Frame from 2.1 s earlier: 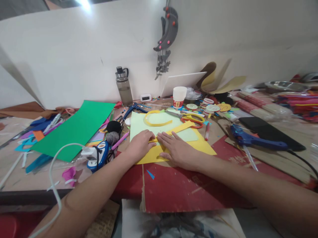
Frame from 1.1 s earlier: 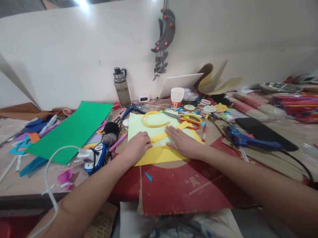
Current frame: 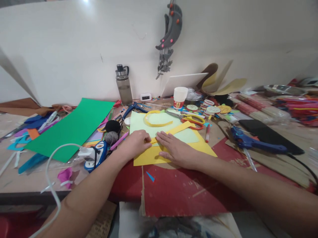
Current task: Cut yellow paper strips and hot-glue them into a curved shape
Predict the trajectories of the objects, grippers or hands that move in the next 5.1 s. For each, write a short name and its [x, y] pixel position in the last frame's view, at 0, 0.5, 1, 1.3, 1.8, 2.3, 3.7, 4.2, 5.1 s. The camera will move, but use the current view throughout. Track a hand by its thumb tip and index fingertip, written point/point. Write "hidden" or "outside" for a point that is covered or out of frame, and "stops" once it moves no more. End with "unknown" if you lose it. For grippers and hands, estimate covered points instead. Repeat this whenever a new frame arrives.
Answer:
long folded yellow paper strip: [174, 130] [173, 131] [172, 135] [171, 136] [174, 137] [179, 136] [184, 133] [184, 134] [163, 120]
left hand: [150, 144]/[150, 144] [147, 146]/[148, 145] [142, 141]/[144, 143] [144, 139]/[144, 139] [145, 142]/[143, 142] [150, 137]/[151, 139] [153, 137]/[154, 140] [152, 138]/[151, 141] [157, 128]/[156, 134]
right hand: [158, 154]/[156, 138] [157, 153]/[153, 138] [155, 142]/[150, 135] [152, 148]/[147, 137] [154, 139]/[151, 139] [154, 135]/[154, 138] [158, 136]/[157, 140] [158, 136]/[159, 140] [159, 124]/[158, 129]

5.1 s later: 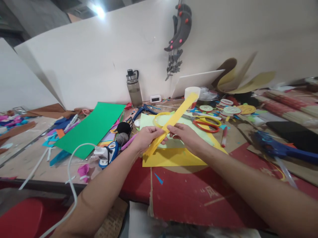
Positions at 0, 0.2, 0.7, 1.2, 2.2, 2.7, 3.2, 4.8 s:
long folded yellow paper strip: [172, 122] [177, 122] [183, 121] [177, 124] [176, 126] [176, 125] [175, 127] [171, 128]
blue hot glue gun: [271, 145] [271, 145] [271, 145] [271, 145] [272, 141] [310, 107] [233, 109] outside
small brown cardboard piece: [249, 133] [249, 133] [249, 133] [249, 133] [249, 133] [266, 99] [206, 108] [250, 129]
left hand: [166, 130]/[165, 135] [169, 132]/[169, 138] [168, 140]/[165, 131] [157, 136]/[160, 134] [156, 137]/[157, 136] [156, 137]/[157, 137] [170, 136]/[164, 131] [259, 128]/[249, 134]
right hand: [168, 126]/[167, 131] [170, 129]/[172, 132] [175, 124]/[178, 128] [176, 128]/[178, 132] [283, 150]/[269, 134] [290, 112]/[284, 117] [220, 118]/[218, 117] [301, 119]/[294, 117]

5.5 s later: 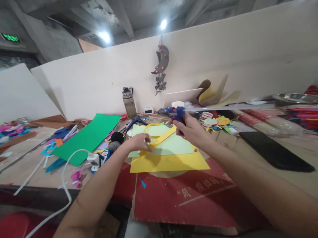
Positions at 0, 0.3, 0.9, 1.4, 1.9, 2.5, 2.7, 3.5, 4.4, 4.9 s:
long folded yellow paper strip: [160, 139] [160, 139] [168, 134] [164, 136] stops
blue hot glue gun: [178, 116] [174, 128] [172, 140] [171, 143] [172, 146] [170, 150] [168, 149] [166, 150] [176, 143] [176, 142]
left hand: [152, 150]/[150, 143] [149, 145]/[150, 145] [152, 145]/[153, 147] [153, 146]/[155, 148] [151, 146]/[153, 149] [151, 145]/[151, 151] stops
right hand: [174, 120]/[173, 120] [171, 133]/[171, 135] [174, 144]/[177, 146] [172, 147]/[172, 146] [173, 151]/[172, 149] [174, 155]/[171, 151] [175, 153]/[170, 150] [174, 154]/[171, 153] [177, 148]/[182, 152] [176, 147]/[181, 150]

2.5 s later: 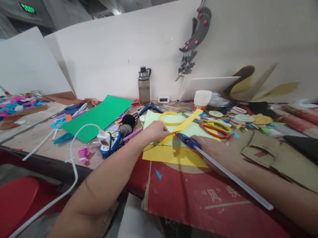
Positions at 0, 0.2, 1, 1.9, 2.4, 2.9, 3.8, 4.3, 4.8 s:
blue hot glue gun: [189, 141] [186, 140] [184, 141] [199, 134] [199, 132] [193, 134] [198, 133] [195, 136] [191, 135]
right hand: [194, 147]/[189, 143] [195, 145]/[189, 141] [194, 146]/[189, 144] [200, 139]/[205, 145] [199, 138]/[204, 143] [195, 139]/[196, 139] [200, 138]/[201, 140] [196, 141]/[199, 143] [192, 140]/[195, 143]

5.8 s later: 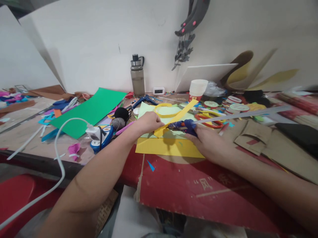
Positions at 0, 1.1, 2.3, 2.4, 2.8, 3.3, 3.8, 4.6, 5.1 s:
blue hot glue gun: [185, 126] [186, 129] [178, 128] [178, 129] [179, 130] [182, 129] [183, 130] [177, 129] [176, 132]
right hand: [185, 133]/[187, 135] [187, 135]/[191, 138] [180, 134]/[181, 135] [180, 135]/[181, 137] [180, 136]/[183, 139] [183, 136]/[186, 139] [184, 136]/[188, 140] [180, 135]/[180, 137] [178, 138]/[181, 140]

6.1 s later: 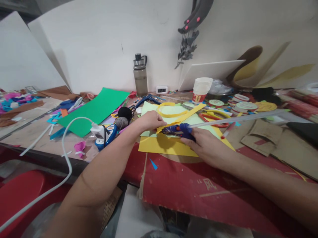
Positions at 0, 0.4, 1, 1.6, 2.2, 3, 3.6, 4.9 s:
blue hot glue gun: [180, 130] [180, 130] [186, 131] [179, 132] [186, 129] [184, 133] [188, 129] [184, 127]
right hand: [181, 136]/[182, 137] [181, 135]/[181, 137] [186, 137]/[190, 141] [180, 138]/[184, 141] [186, 135]/[192, 140] [184, 139]/[188, 144] [188, 134]/[193, 139] [186, 132]/[188, 134]

